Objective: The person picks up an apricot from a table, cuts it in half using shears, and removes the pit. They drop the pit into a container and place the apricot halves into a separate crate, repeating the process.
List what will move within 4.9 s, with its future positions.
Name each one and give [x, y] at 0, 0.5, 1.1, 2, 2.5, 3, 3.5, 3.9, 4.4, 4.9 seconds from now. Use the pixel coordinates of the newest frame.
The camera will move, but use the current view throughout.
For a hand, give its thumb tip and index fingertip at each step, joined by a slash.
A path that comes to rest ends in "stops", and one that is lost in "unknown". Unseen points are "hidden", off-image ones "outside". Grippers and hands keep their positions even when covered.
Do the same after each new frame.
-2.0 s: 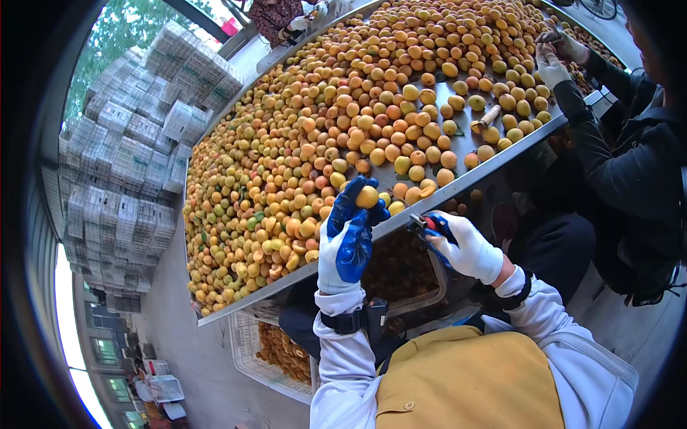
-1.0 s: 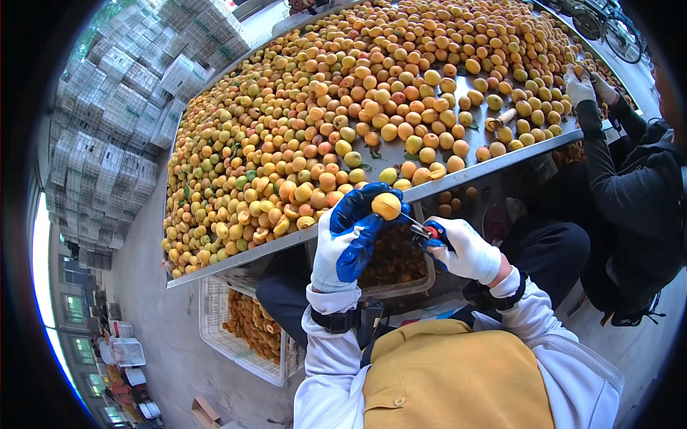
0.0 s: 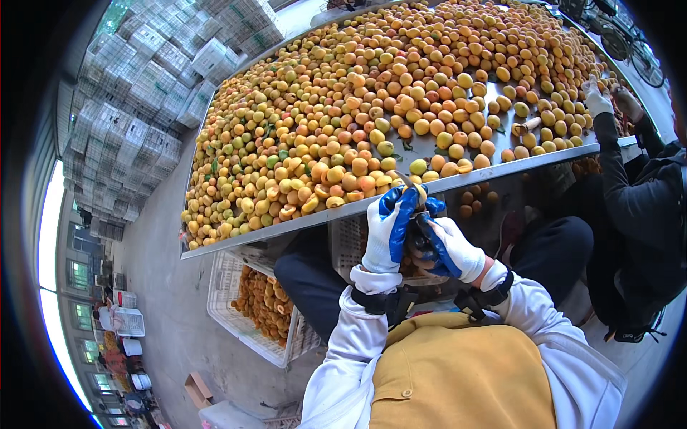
curved knife with red handle: [420, 208] [421, 214] [422, 215] [446, 186] [434, 188] [446, 191] [462, 188] [499, 170] [556, 194] [540, 186]
yellow-orange apricot: [415, 195] [399, 188] [405, 193] [429, 211] [427, 211] [425, 211] [430, 210] [436, 207] [469, 223] [460, 227]
left hand: [412, 193]/[424, 193] [393, 190]/[393, 168] [407, 203]/[380, 165] [435, 228]/[421, 193] [436, 223]/[420, 204] [409, 200]/[412, 199] [421, 200]/[431, 194] [440, 205]/[441, 202] [477, 226]/[475, 212] [468, 230]/[465, 217]
right hand: [423, 220]/[418, 241] [419, 230]/[419, 234] [417, 231]/[417, 228] [438, 206]/[433, 206] [427, 217]/[421, 207] [431, 213]/[426, 215] [447, 204]/[438, 194] [484, 179]/[473, 179] [543, 181]/[523, 199] [525, 175]/[508, 197]

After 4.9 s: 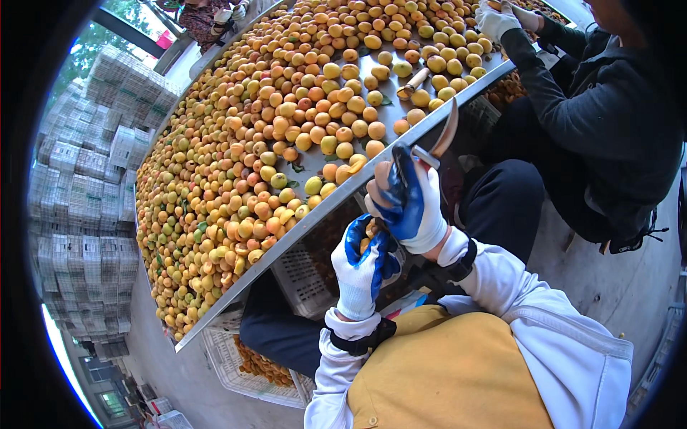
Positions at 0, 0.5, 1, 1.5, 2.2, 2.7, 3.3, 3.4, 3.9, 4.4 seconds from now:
curved knife with red handle: [433, 154] [394, 153] [383, 156] [365, 178] [422, 142] [384, 165] [348, 210] [345, 216] [347, 220] [347, 213]
yellow-orange apricot: [371, 233] [352, 244] [345, 246] [333, 286] hidden hidden hidden hidden hidden hidden
yellow-green apricot: [313, 186] [313, 186] [313, 186] [313, 186] [313, 186] [307, 185] [296, 184] [296, 190] [304, 195] [321, 199]
left hand: [380, 232]/[374, 218] [360, 243]/[357, 229] [343, 240]/[351, 234] [324, 271]/[333, 269] [212, 340]/[201, 333] [318, 192]/[313, 179] [287, 197]/[287, 171] [286, 204]/[284, 177] [299, 207]/[291, 179] [323, 212]/[297, 180]
right hand: [408, 152]/[400, 185] [371, 155]/[374, 188] [364, 155]/[373, 189] [342, 186]/[343, 202] [401, 148]/[392, 166] [386, 179]/[383, 176] [357, 227]/[353, 217] [351, 234]/[349, 224] [354, 242]/[351, 232] [351, 237]/[353, 233]

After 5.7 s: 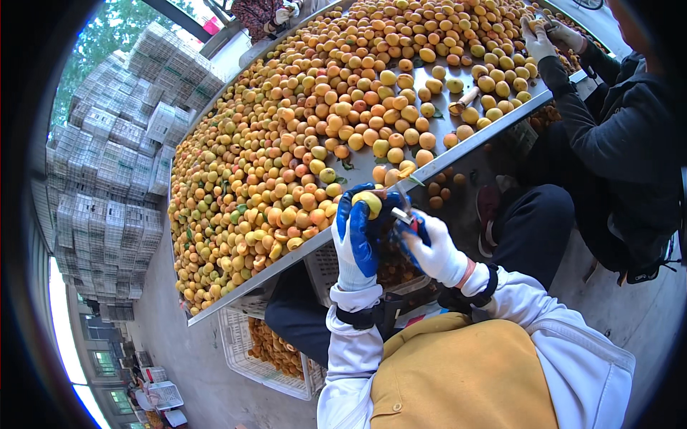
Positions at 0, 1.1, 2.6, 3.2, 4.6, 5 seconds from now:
curved knife with red handle: [400, 212] [384, 221] [439, 184] [469, 179] [456, 192] [438, 209]
yellow-green apricot: [366, 204] [388, 255] hidden [380, 268] hidden hidden
orange apricot: hidden hidden hidden hidden [358, 141] [412, 167]
left hand: [365, 205]/[375, 191] [382, 249]/[387, 240] [380, 267]/[378, 255] [382, 272]/[387, 262] [358, 153]/[353, 133] [414, 185]/[404, 151]
right hand: [396, 233]/[393, 229] [388, 241]/[394, 254] [430, 203]/[425, 206] [457, 198]/[450, 198] [456, 209]/[453, 193] [437, 228]/[441, 222]

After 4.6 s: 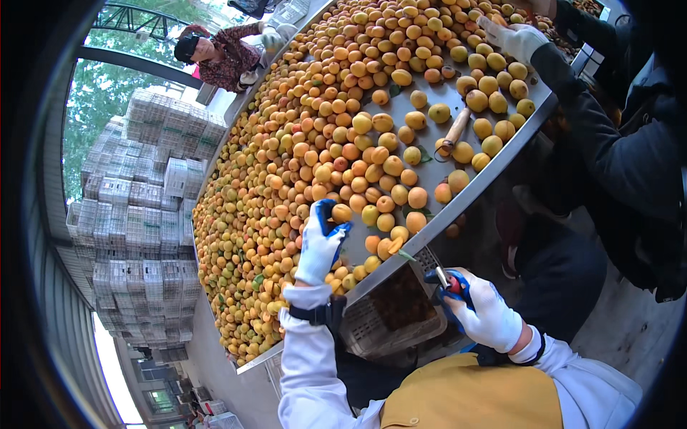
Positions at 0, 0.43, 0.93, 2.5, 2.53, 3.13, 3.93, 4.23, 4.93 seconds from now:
curved knife with red handle: [443, 277] [425, 297] [425, 298] [420, 286] [418, 287] [421, 274] [296, 348] [388, 286] [435, 263]
orange apricot: [341, 213] [384, 272] [393, 284] [412, 313] [409, 312] [412, 304] hidden hidden hidden
left hand: [345, 227]/[335, 205] [387, 295]/[374, 251] [395, 299]/[382, 265] [409, 309]/[410, 296] [403, 306]/[406, 295] [309, 308]/[321, 304] outside/[204, 426] [291, 290]/[277, 272] [340, 205]/[337, 192]
right hand: [443, 298]/[440, 279] [425, 318]/[429, 310] [427, 319]/[428, 314] [421, 304]/[410, 303] [420, 305]/[410, 303] [420, 289]/[409, 296] [291, 361]/[301, 348] [377, 298]/[379, 293] [429, 283]/[425, 277]

